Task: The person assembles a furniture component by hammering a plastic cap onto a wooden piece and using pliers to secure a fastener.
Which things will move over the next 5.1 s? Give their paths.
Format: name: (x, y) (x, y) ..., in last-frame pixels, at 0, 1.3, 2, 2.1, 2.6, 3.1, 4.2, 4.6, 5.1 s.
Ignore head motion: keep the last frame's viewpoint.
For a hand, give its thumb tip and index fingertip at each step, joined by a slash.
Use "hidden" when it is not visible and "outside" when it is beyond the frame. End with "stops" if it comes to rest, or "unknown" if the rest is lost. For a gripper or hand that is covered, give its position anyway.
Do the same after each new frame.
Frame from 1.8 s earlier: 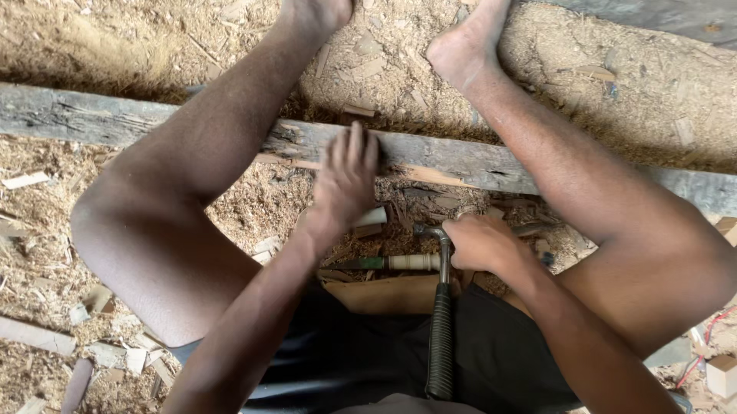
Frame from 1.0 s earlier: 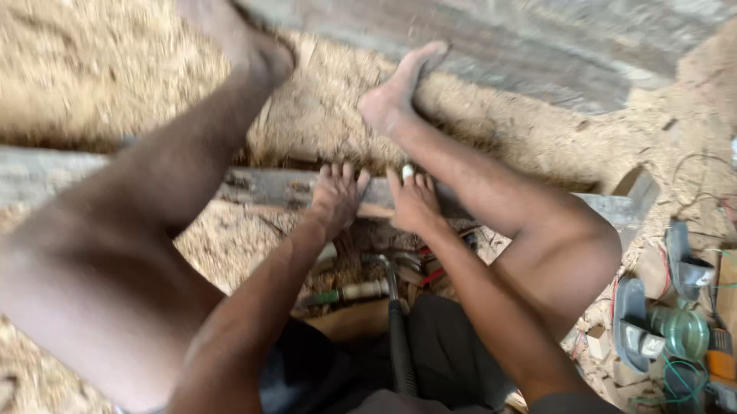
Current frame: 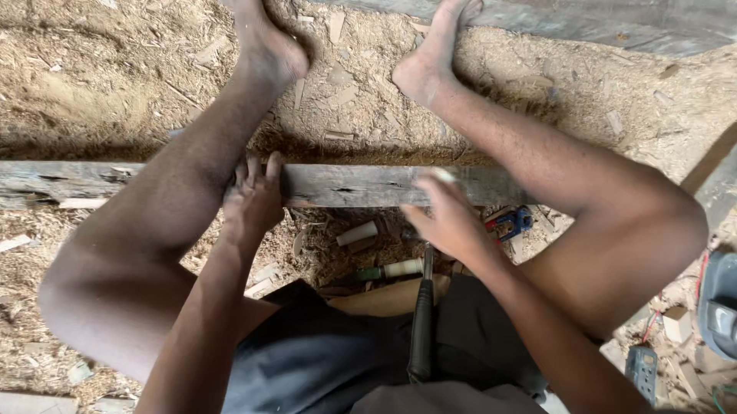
claw hammer with black grip: (424, 305) (424, 305) (424, 305) (424, 305) (431, 313) (468, 308) (494, 253) (500, 257) (521, 229)
long chisel with white handle and green band: (383, 271) (361, 283) (371, 279) (373, 278) (380, 275) (370, 252) (320, 272) stops
short chisel with white plastic handle: (358, 233) (358, 233) (358, 233) (358, 233) (358, 233) hidden (353, 233) (366, 170) (415, 142)
left hand: (273, 191)/(273, 153) (413, 274)/(408, 265) (415, 282)/(414, 267) (416, 280)/(416, 263) (398, 275)/(396, 261) (378, 255)/(376, 242) (352, 234)/(349, 227) (387, 159)/(375, 164) (435, 139)/(426, 137)
right hand: (405, 212)/(417, 187) (448, 214)/(449, 196) (598, 270)/(568, 243) (600, 284)/(580, 266) (421, 294)/(427, 245) (447, 286)/(450, 236) (502, 259)/(486, 205) (489, 232)/(476, 229) (497, 220)/(495, 215)

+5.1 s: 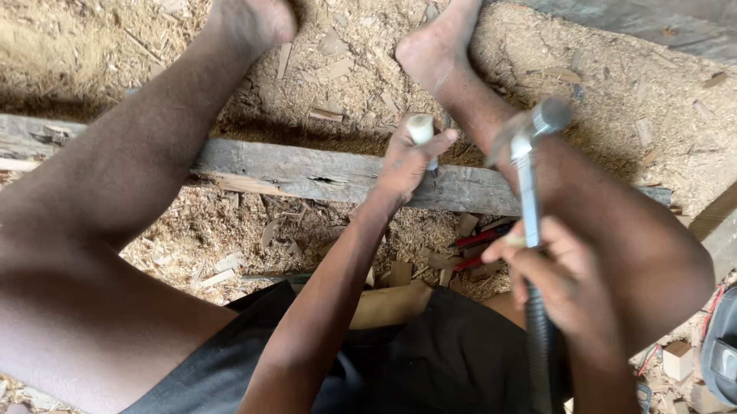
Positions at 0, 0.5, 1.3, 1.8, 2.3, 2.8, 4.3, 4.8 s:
claw hammer with black grip: (536, 259) (521, 190) (580, 90) (554, 99) (550, 137) (533, 236) (444, 289) (482, 265)
long chisel with white handle and green band: (302, 279) (302, 279) (302, 279) (302, 279) (302, 279) (302, 279) (309, 280) (271, 234)
short chisel with white plastic handle: (424, 138) (428, 141) (434, 137) (438, 141) (442, 144) (404, 154) hidden (333, 243)
left hand: (448, 138)/(437, 133) (457, 137)/(446, 138) (459, 142)/(454, 126) (464, 146)/(453, 129) (467, 152)/(457, 139) (434, 172)/(427, 165) (356, 282)/(364, 269) (315, 215)/(316, 203)
right hand: (513, 252)/(511, 245) (475, 186)/(494, 188) (542, 87)/(540, 68) (531, 100)/(524, 85) (536, 135)/(530, 124) (495, 228)/(497, 221) (422, 289)/(421, 259) (487, 332)/(471, 259)

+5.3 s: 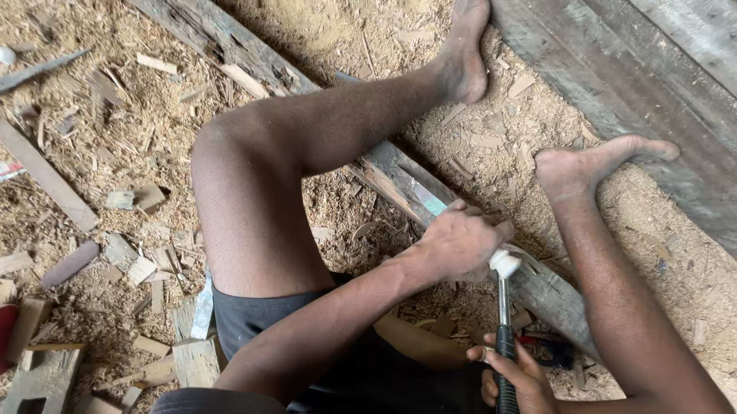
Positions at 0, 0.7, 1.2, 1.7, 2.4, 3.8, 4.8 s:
claw hammer with black grip: (504, 339) (527, 348) (593, 365) (712, 398) (572, 347) (567, 345) (639, 253)
long chisel with white handle and green band: (458, 225) (472, 255) (488, 247) (490, 239) (502, 229) (481, 223) (386, 150)
left hand: (471, 259)/(493, 241) (494, 295)/(509, 283) (521, 282)/(538, 272) (529, 265)/(547, 254) (553, 240)/(549, 233) (515, 240)/(520, 234) (435, 124)/(422, 125)
right hand: (493, 358)/(488, 339) (678, 155)/(671, 152) (688, 163)/(646, 157) (632, 406)/(625, 373) (558, 349)/(563, 349) (533, 343)/(554, 345) (575, 258)/(586, 247)

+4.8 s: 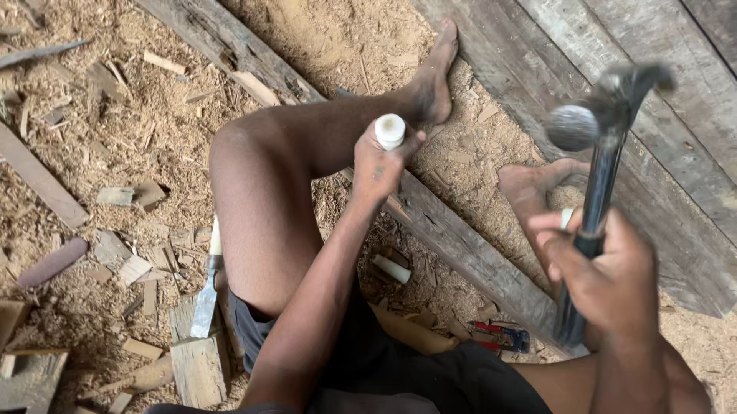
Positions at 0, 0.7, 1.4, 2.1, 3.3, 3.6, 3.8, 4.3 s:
claw hammer with black grip: (592, 230) (613, 79) (654, 126) (631, 96) (563, 238) (570, 214) (572, 233) (529, 256)
long chisel with white handle and green band: (387, 155) (391, 152) (401, 151) (379, 130) (457, 173) (464, 170) (461, 172) (452, 150)
left hand: (424, 134)/(411, 135) (424, 132)/(405, 144) (425, 129)/(409, 137) (395, 96)/(387, 101) (476, 195)/(474, 179) (486, 189)/(484, 169) (481, 194)/(481, 180) (471, 151)/(475, 150)
right hand: (546, 238)/(554, 228) (575, 129)/(589, 117) (592, 91)/(597, 73) (646, 143)/(652, 126) (563, 245)/(565, 236) (562, 230)/(573, 208) (564, 254)/(564, 240) (520, 260)/(518, 255)

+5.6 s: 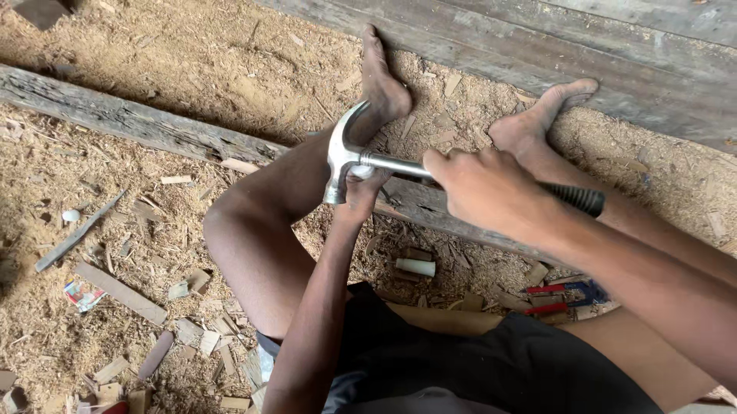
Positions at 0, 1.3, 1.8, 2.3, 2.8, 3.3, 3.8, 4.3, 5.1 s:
claw hammer with black grip: (455, 178) (480, 169) (443, 113) (397, 143) (448, 190) (566, 240) (649, 291) (665, 281) outside
long chisel with white handle and green band: (368, 182) (348, 185) (353, 180) (346, 178) (361, 192) (372, 159) (447, 209) (449, 195) (455, 198)
left hand: (393, 166)/(393, 161) (368, 167)/(361, 168) (373, 163)/(362, 172) (363, 164)/(354, 168) (345, 171)/(350, 168) (379, 132)/(376, 124) (482, 205)/(472, 193) (477, 195)/(467, 179) (483, 185)/(475, 176)
right hand: (459, 176)/(447, 171) (478, 183)/(483, 179) (468, 139)/(458, 135) (436, 151)/(418, 136) (449, 196)/(439, 189) (537, 250)/(543, 239) (617, 262)/(627, 222) (710, 260)/(671, 251) (521, 53)/(568, 56)

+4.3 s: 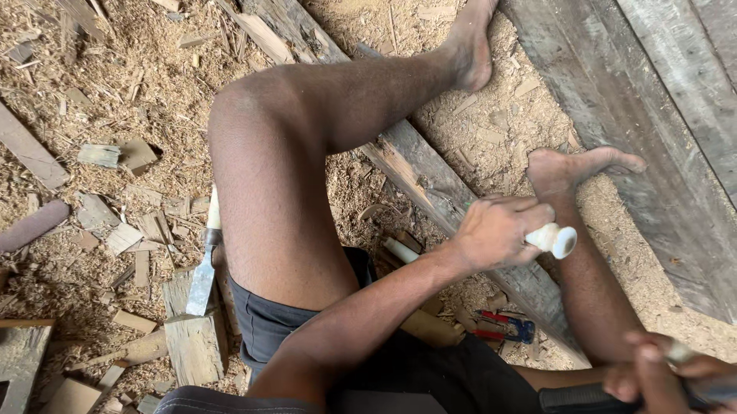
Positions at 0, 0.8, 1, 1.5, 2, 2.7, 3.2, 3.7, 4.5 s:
claw hammer with black grip: (656, 394) outside (544, 296) (564, 358) (624, 376) (584, 346) (602, 376) (548, 341) (532, 333)
long chisel with white handle and green band: (507, 228) (510, 234) (493, 211) (506, 233) (506, 226) (499, 237) (471, 253) (443, 221) (444, 166)
left hand: (536, 244)/(541, 225) (550, 238)/(549, 226) (546, 224)/(540, 224) (545, 234)/(540, 221) (545, 237)/(549, 223) (561, 299)/(545, 249) (505, 316)/(510, 274) (488, 226)/(477, 240) (480, 142)/(451, 136)
right hand: (706, 397)/(677, 374) (631, 126)/(650, 151) (518, 311)/(534, 309) (552, 284)/(548, 279) (667, 273)/(569, 230) (550, 336)/(571, 342) (553, 351)/(563, 358) (527, 332)/(542, 335) (510, 323)/(523, 324)

